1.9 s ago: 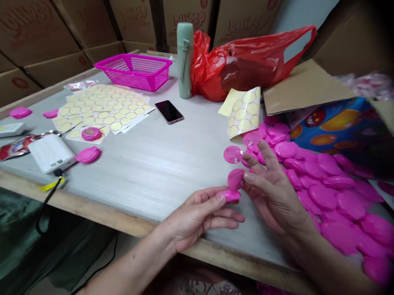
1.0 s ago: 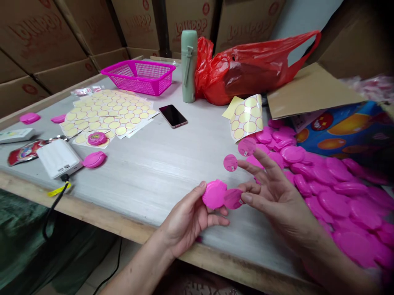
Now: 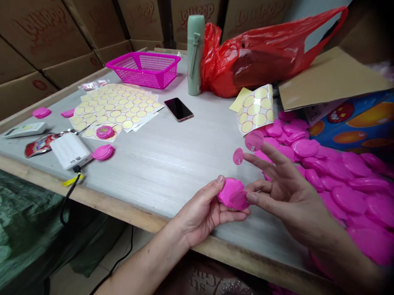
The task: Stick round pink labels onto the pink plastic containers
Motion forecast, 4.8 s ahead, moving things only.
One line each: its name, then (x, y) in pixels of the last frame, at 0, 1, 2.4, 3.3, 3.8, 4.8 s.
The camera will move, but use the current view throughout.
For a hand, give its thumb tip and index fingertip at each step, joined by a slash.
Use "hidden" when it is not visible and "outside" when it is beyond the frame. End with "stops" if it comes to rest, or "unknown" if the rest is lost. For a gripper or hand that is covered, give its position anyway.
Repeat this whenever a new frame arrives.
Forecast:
round pink plastic container: (231, 193) (232, 190) (233, 192) (231, 193) (233, 194) (245, 207)
round pink label: (238, 199) (236, 193) (235, 194) (233, 194) (234, 195) (245, 209)
round pink label: (238, 156) (238, 158) (244, 151) (250, 147) hidden hidden
round pink label: (254, 140) (253, 145) (257, 140) (255, 143) (267, 134) (252, 134)
left hand: (222, 178)/(241, 187) (223, 176)/(245, 183) (223, 178)/(238, 179) (225, 179)/(239, 183) (222, 179)/(238, 180) (241, 192)/(251, 189)
right hand: (247, 197)/(263, 144) (243, 190)/(260, 147) (243, 186)/(263, 146) (242, 188)/(259, 151) (239, 191)/(272, 142) (232, 188)/(255, 137)

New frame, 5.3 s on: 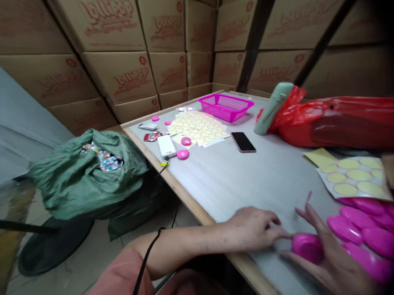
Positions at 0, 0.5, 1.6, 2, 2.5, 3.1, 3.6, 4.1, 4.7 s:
round pink plastic container: (334, 262) (354, 266) stops
round pink plastic container: (183, 154) (231, 185) (282, 226) (292, 233) (300, 244) (301, 244) (306, 248) (312, 254) (309, 248)
round pink label: hidden hidden (314, 233) (311, 253) (310, 246) (309, 246) (312, 249) (313, 256) (309, 250)
round pink label: hidden hidden (343, 197) (328, 200) (338, 198) (338, 199) (340, 198) (320, 200) (338, 193)
left hand: (285, 222)/(281, 219) (229, 192)/(228, 170) (278, 210)/(290, 215) (286, 214)/(301, 224) (295, 225)/(308, 233) (297, 225)/(314, 236) (299, 229)/(316, 239) (308, 233)/(329, 248) (297, 228)/(313, 233)

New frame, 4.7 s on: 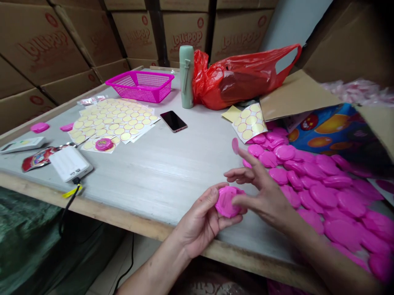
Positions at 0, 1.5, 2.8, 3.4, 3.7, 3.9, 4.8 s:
round pink plastic container: (228, 202) (245, 199) hidden hidden hidden hidden hidden
round pink container with logo label: (104, 144) (156, 163) (214, 190) (222, 199) (221, 200) (221, 201) (226, 198)
round pink label: (235, 145) (248, 142) (232, 198) (227, 203) (226, 203) stops
left hand: (218, 190)/(230, 186) (166, 159)/(169, 162) (204, 179)/(219, 182) (213, 185)/(234, 196) (215, 185)/(235, 197) (215, 186)/(235, 198) (215, 187)/(234, 194)
right hand: (229, 190)/(234, 152) (238, 192)/(250, 152) (231, 195)/(232, 192) (227, 198)/(228, 198) (226, 197)/(227, 198) (227, 197)/(228, 196) (226, 197)/(225, 186)

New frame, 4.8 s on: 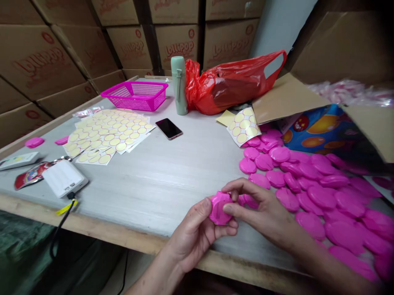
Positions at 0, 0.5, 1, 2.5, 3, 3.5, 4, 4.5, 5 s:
round pink plastic container: (247, 202) (247, 202) hidden (224, 218) outside hidden hidden hidden hidden
round pink container with logo label: (221, 208) (222, 210) (226, 215) (193, 203) outside hidden hidden hidden hidden
round pink label: (222, 210) (223, 210) (227, 217) (193, 203) hidden hidden hidden hidden hidden
empty backing sheet with yellow circles: (243, 125) (243, 125) (243, 125) (243, 125) (243, 125) (243, 125) (192, 134) (186, 182) (72, 105)
left hand: (211, 196)/(231, 202) (214, 196)/(234, 200) (218, 202)/(233, 199) (202, 202)/(197, 187) outside unknown
right hand: (223, 206)/(222, 194) (234, 179)/(227, 188) (226, 240)/(212, 178) (219, 218)/(209, 197) outside (277, 168)/(275, 157) (202, 156)/(193, 151) (187, 172)/(188, 159) (67, 96)/(44, 50)

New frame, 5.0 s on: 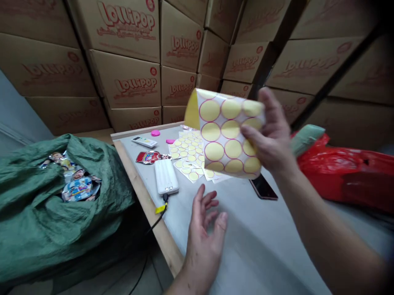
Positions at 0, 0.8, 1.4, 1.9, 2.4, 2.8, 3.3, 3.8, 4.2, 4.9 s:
left hand: (222, 210)/(201, 186) outside/(289, 273) unknown
right hand: (237, 131)/(255, 99) outside unknown

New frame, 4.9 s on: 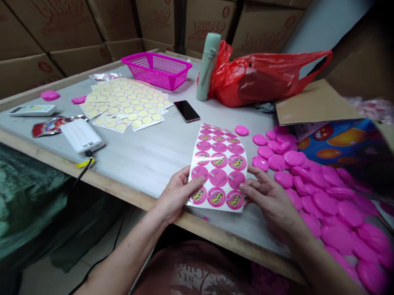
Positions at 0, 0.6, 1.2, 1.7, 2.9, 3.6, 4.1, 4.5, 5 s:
sheet of round pink labels: (219, 166) (216, 167) (224, 162) (188, 142) (213, 206) (209, 194) (200, 213) (202, 215) (210, 214)
left hand: (211, 178)/(210, 172) (195, 166)/(198, 164) (221, 191)/(217, 168) (170, 160)/(169, 140) (182, 151)/(183, 167) (184, 153)/(176, 166) (184, 159)/(178, 168) (192, 162)/(182, 166) (199, 165)/(190, 163)

